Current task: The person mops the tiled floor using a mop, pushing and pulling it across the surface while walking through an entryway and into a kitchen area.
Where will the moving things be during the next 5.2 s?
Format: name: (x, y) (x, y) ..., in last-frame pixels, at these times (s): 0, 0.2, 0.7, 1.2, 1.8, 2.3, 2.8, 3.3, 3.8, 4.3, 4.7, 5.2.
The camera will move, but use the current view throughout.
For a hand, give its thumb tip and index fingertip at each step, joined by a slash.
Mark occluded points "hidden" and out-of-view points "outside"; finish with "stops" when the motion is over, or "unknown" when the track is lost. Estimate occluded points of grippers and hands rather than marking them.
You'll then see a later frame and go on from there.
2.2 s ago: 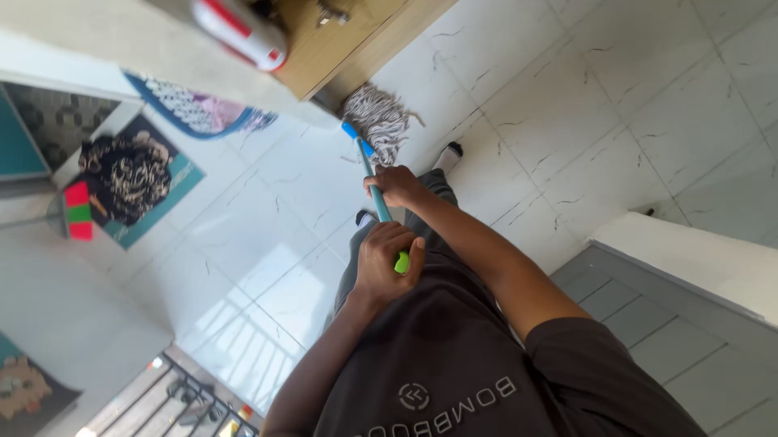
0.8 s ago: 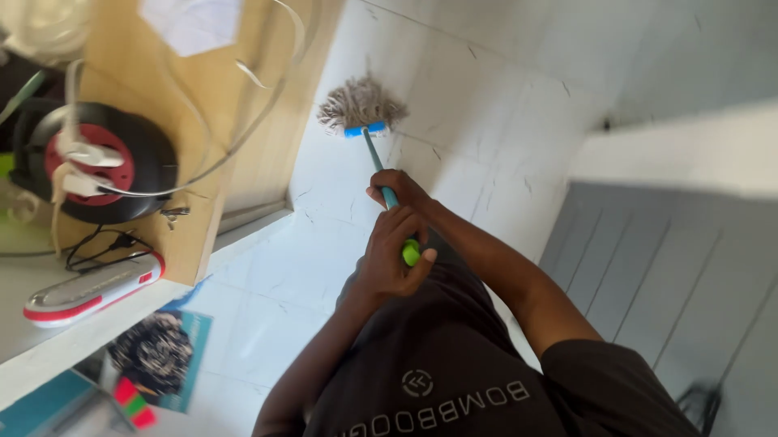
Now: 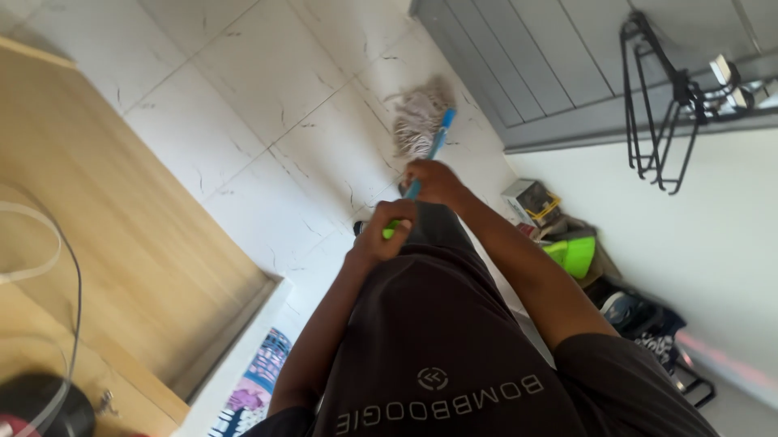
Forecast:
string mop with blue handle: (430, 154) (448, 151) (413, 42) (445, 44) (480, 187) (510, 187) (533, 179) (515, 182) (383, 238) (356, 269) (411, 211) (362, 289)
left hand: (406, 222)/(407, 216) (443, 221)/(443, 221) (457, 92)/(446, 103) (434, 42)/(436, 67) (432, 203)/(432, 218) (475, 241)/(478, 246) (525, 205)/(520, 216) (494, 213)/(485, 227) (424, 314)/(417, 311) (431, 308)/(423, 304) (437, 250)/(438, 240) (410, 276)/(415, 285)
right hand: (407, 193)/(409, 181) (423, 174)/(434, 164) (384, 74)/(387, 66) (412, 91)/(411, 86) (439, 203)/(444, 199) (464, 202)/(471, 194) (475, 201)/(481, 198) (463, 205)/(463, 199) (355, 256)/(355, 254) (356, 265)/(362, 256) (430, 211)/(421, 206) (374, 263)/(361, 261)

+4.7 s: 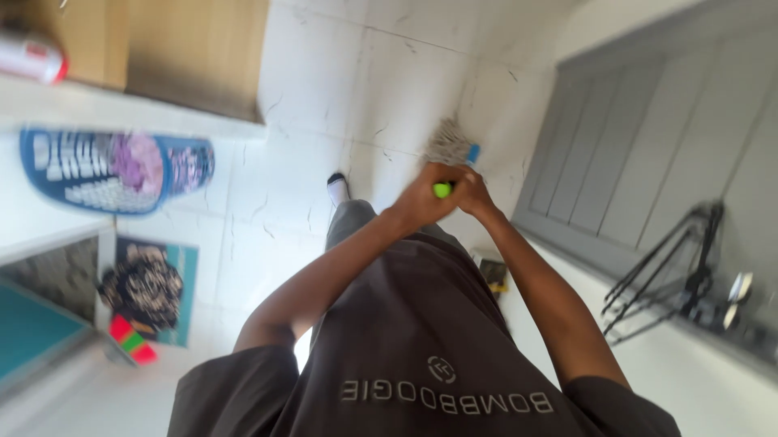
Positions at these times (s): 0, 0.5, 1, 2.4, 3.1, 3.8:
string mop with blue handle: (455, 158) (370, 159) (354, 147) (263, 22) (252, 96) (270, 198)
left hand: (469, 183)/(473, 181) (436, 174)/(427, 188) (395, 166)/(384, 155) (303, 50)/(301, 44) (295, 117)/(291, 110) (304, 197)/(299, 189)
right hand: (449, 184)/(447, 174) (387, 162)/(378, 150) (420, 237)/(396, 213) (236, 73)/(250, 69) (237, 126)/(257, 126) (264, 274)/(284, 270)

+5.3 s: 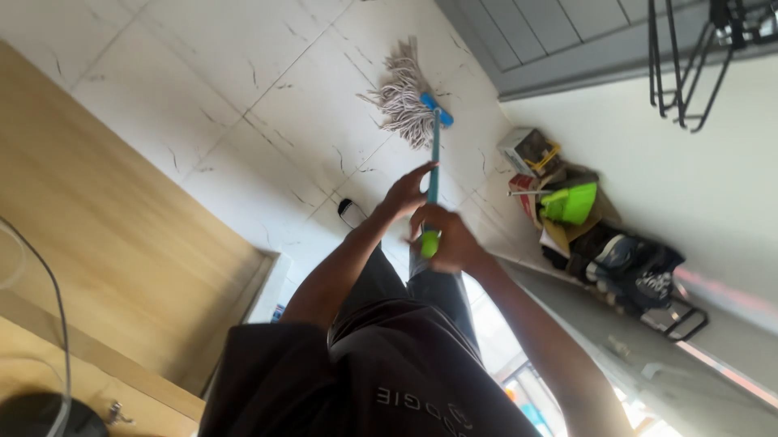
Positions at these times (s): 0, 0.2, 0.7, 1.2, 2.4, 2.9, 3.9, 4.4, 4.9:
string mop with blue handle: (435, 158) (462, 155) (463, 111) (471, 23) (414, 203) (446, 203) (422, 219) (307, 291) (398, 233)
left hand: (432, 190)/(437, 161) (433, 206)/(440, 174) (484, 179)/(455, 189) (510, 130)/(506, 123) (401, 327)/(392, 328) (502, 342)/(478, 337) (400, 350)/(408, 346) (398, 391)/(390, 395) (486, 347)/(464, 348)
right hand: (409, 247)/(416, 236) (448, 189)/(456, 181) (426, 125)/(429, 120) (421, 56)/(429, 55) (363, 202)/(372, 202) (401, 216)/(410, 215) (397, 216)/(403, 216) (307, 289)/(307, 280) (387, 239)/(389, 232)

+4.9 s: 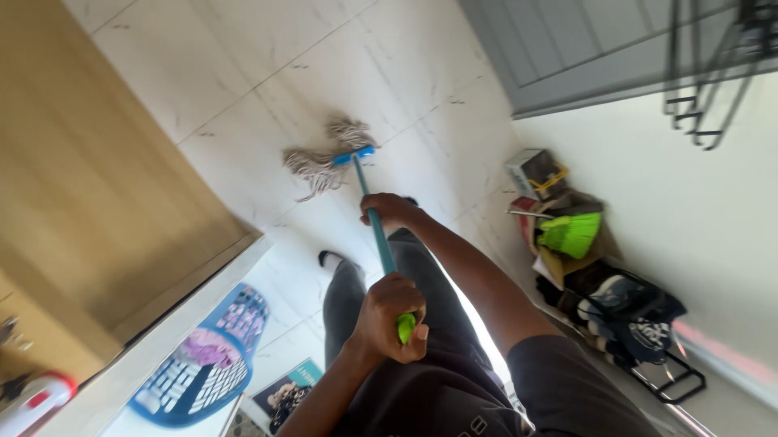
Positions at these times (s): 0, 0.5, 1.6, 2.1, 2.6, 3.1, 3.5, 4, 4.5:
string mop with blue handle: (368, 204) (495, 183) (319, 284) (462, 217) (488, 201) (348, 264) (296, 302) (411, 244) (521, 199)
left hand: (429, 325)/(406, 326) (483, 285)/(482, 285) (340, 425)/(330, 418) (479, 335)/(463, 329) (477, 287)/(475, 290) (363, 407)/(360, 408) (327, 429)/outside (419, 383)/(400, 384) (513, 306)/(480, 315)
right hand: (363, 222)/(367, 215) (467, 194)/(476, 193) (317, 285)/(322, 275) (431, 220)/(437, 220) (453, 198)/(461, 200) (337, 257)/(342, 253) (302, 303)/(306, 296) (392, 244)/(395, 240) (474, 197)/(478, 202)

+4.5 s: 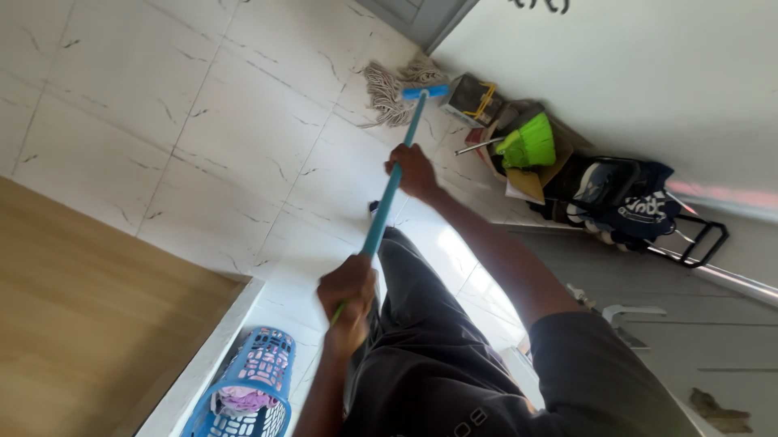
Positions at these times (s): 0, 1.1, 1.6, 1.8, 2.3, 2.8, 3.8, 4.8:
string mop with blue handle: (401, 160) (399, 133) (326, 240) (286, 289) (338, 221) (365, 185) (285, 399) (277, 389)
left hand: (355, 300)/(359, 310) (356, 224)/(351, 240) (279, 386)/(274, 396) (243, 432)/(233, 436) (312, 363)/(302, 365) (360, 283)/(358, 288) (307, 392)/(315, 374) (289, 375)/(289, 373)
right hand: (389, 167)/(395, 170) (378, 154)/(385, 150) (306, 250)/(314, 244) (272, 287)/(285, 284) (327, 228)/(336, 221) (371, 199)/(372, 195) (296, 365)/(300, 354) outside

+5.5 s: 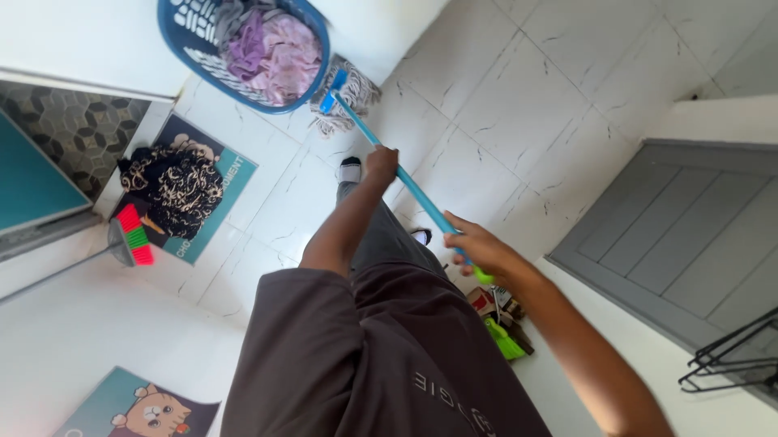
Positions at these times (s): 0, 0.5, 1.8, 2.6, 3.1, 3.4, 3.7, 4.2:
string mop with blue handle: (383, 154) (400, 153) (368, 112) (371, 109) (457, 153) (529, 223) (568, 267) (590, 304)
left hand: (392, 167)/(393, 153) (418, 179)/(416, 167) (377, 131)/(381, 121) (407, 175)/(404, 179) (470, 219)/(464, 217) (538, 258)/(534, 252) (569, 282)/(561, 276) (601, 328)/(599, 317)
right hand: (445, 239)/(447, 213) (460, 244)/(461, 212) (401, 163)/(401, 138) (356, 132)/(356, 122) (396, 155)/(401, 161) (469, 180)/(462, 200) (512, 222)/(506, 235) (540, 259)/(540, 267)

